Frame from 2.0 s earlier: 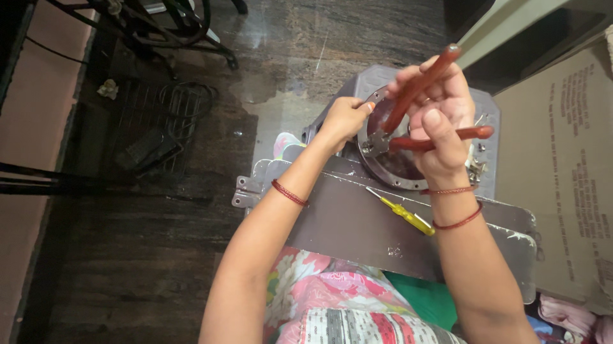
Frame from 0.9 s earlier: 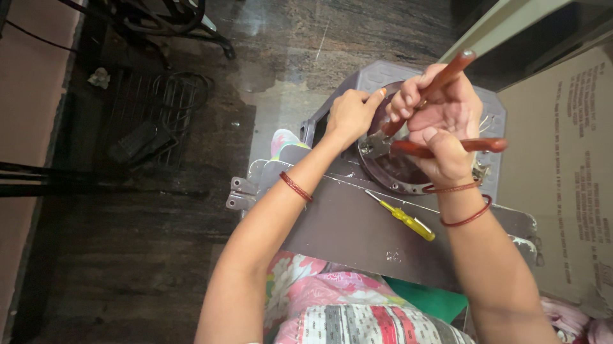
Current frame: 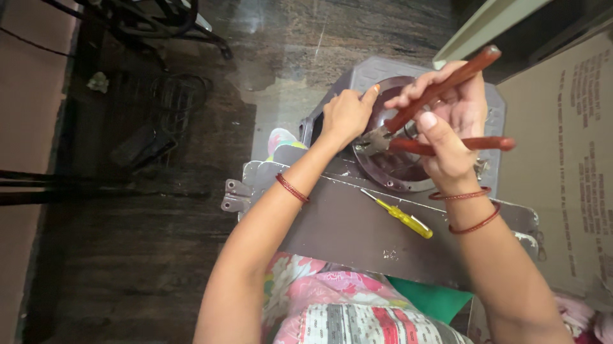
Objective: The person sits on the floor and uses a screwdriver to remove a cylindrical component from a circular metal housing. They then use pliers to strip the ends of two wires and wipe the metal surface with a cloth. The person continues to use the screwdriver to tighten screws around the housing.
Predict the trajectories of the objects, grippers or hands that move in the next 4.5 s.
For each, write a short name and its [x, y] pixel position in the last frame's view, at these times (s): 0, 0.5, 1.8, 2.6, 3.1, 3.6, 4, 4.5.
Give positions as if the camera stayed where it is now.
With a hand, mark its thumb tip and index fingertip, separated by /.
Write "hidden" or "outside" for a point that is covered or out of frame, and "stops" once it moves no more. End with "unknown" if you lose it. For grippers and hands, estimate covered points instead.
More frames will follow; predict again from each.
red-handled pliers: [404, 145] [401, 148] [415, 142] [450, 149] [430, 200] [419, 161] [401, 146] [394, 146]
left hand: [376, 87]/[363, 108] [378, 87]/[363, 108] [375, 78]/[363, 99] [454, 160]/[447, 141] [465, 131]/[458, 122] [363, 91]/[360, 111] [368, 102]/[368, 112] [369, 104]/[366, 118]
right hand: [424, 116]/[442, 78] [422, 131]/[435, 87] [457, 139]/[461, 83] [460, 193]/[510, 76] [473, 210]/[561, 98] [463, 161]/[515, 35] [430, 144]/[479, 27] [421, 132]/[440, 37]

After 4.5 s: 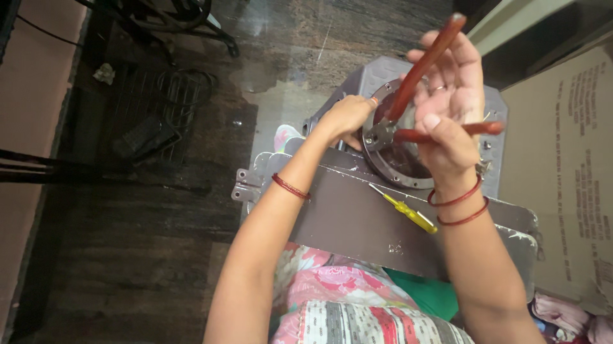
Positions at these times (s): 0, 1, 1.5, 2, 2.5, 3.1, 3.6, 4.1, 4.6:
left hand: [376, 99]/[372, 114] [379, 98]/[377, 106] [390, 84]/[370, 112] [390, 84]/[370, 112] stops
right hand: [435, 120]/[456, 31] [433, 113]/[450, 64] [423, 116]/[441, 74] [423, 129]/[442, 77] [421, 131]/[436, 76] [436, 147]/[433, 74] [444, 129]/[447, 67] [424, 110]/[438, 69] [434, 122]/[442, 67]

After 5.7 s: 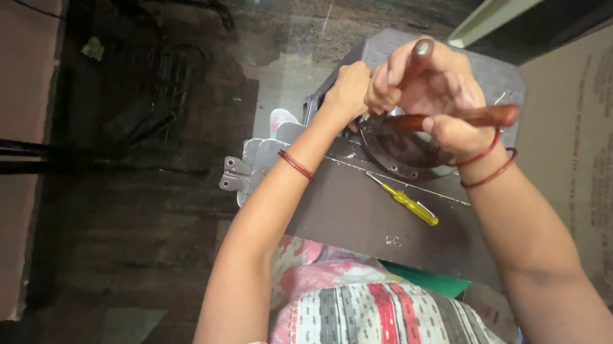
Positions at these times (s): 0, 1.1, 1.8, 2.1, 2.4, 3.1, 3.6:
red-handled pliers: [405, 122] [398, 131] [401, 131] [399, 130] [399, 129] [411, 124] [461, 140]
left hand: [383, 95]/[373, 92] [388, 65]/[366, 84] [390, 66]/[369, 88] [389, 66]/[370, 89] [387, 69]/[372, 92] [381, 96]/[372, 95] [391, 62]/[368, 94]
right hand: [423, 127]/[399, 81] [399, 101]/[449, 23] [418, 88]/[445, 25] [429, 97]/[443, 29] [429, 106]/[435, 25] [435, 119]/[415, 63] [521, 153]/[581, 48]

